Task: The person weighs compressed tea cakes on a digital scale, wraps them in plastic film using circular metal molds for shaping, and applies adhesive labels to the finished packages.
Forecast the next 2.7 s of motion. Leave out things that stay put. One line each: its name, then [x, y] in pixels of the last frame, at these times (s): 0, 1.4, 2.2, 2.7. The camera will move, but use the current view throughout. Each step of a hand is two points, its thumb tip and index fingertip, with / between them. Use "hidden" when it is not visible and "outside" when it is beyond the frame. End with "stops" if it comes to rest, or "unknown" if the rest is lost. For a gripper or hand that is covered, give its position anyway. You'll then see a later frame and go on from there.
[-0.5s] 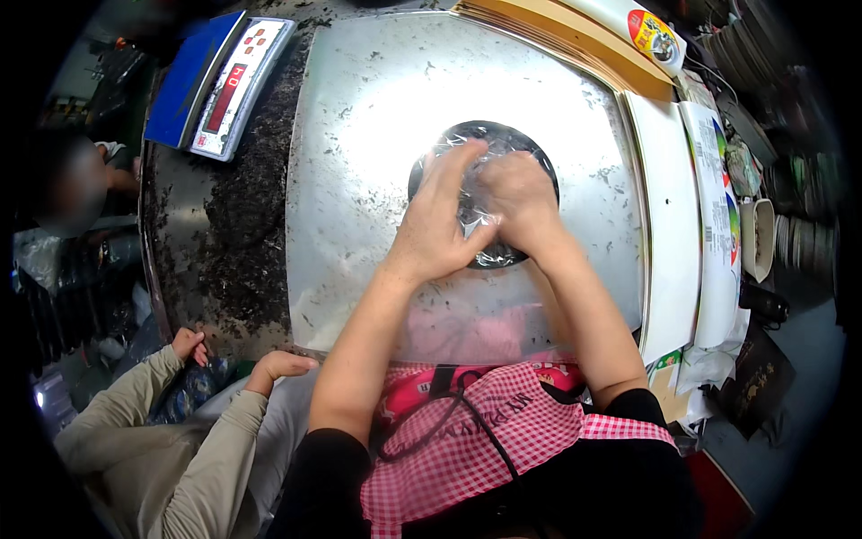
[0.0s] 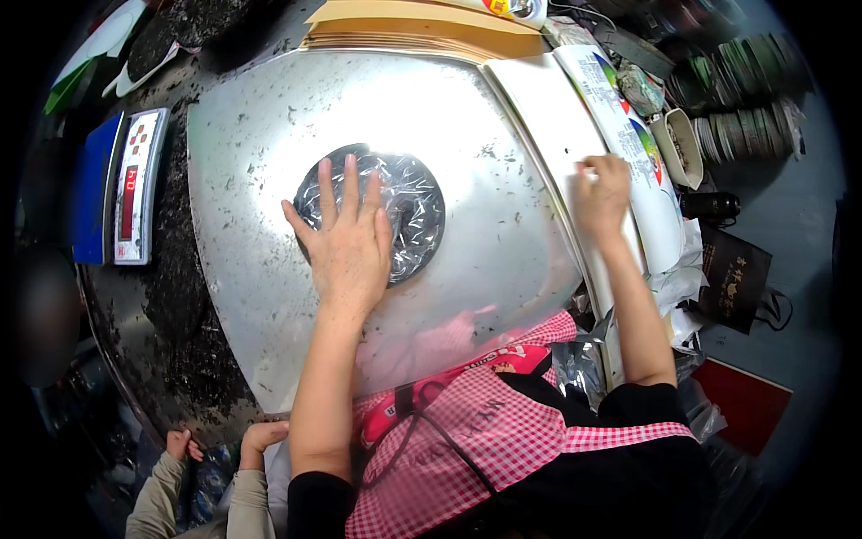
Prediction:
plastic-wrapped round tea cake: [374, 216] [373, 211] [295, 300] [172, 337]
circular metal ring mold: [369, 217] [369, 210] [287, 318] [343, 229]
round colorful label: hidden [370, 210] [309, 276] [188, 299]
left hand: [373, 217]/[368, 167] [334, 232]/[308, 192] [239, 305]/[262, 284] [213, 362]/[160, 343]
right hand: [575, 176]/[580, 168] [338, 251]/[327, 194] [362, 324]/[334, 311] [416, 256]/[394, 236]

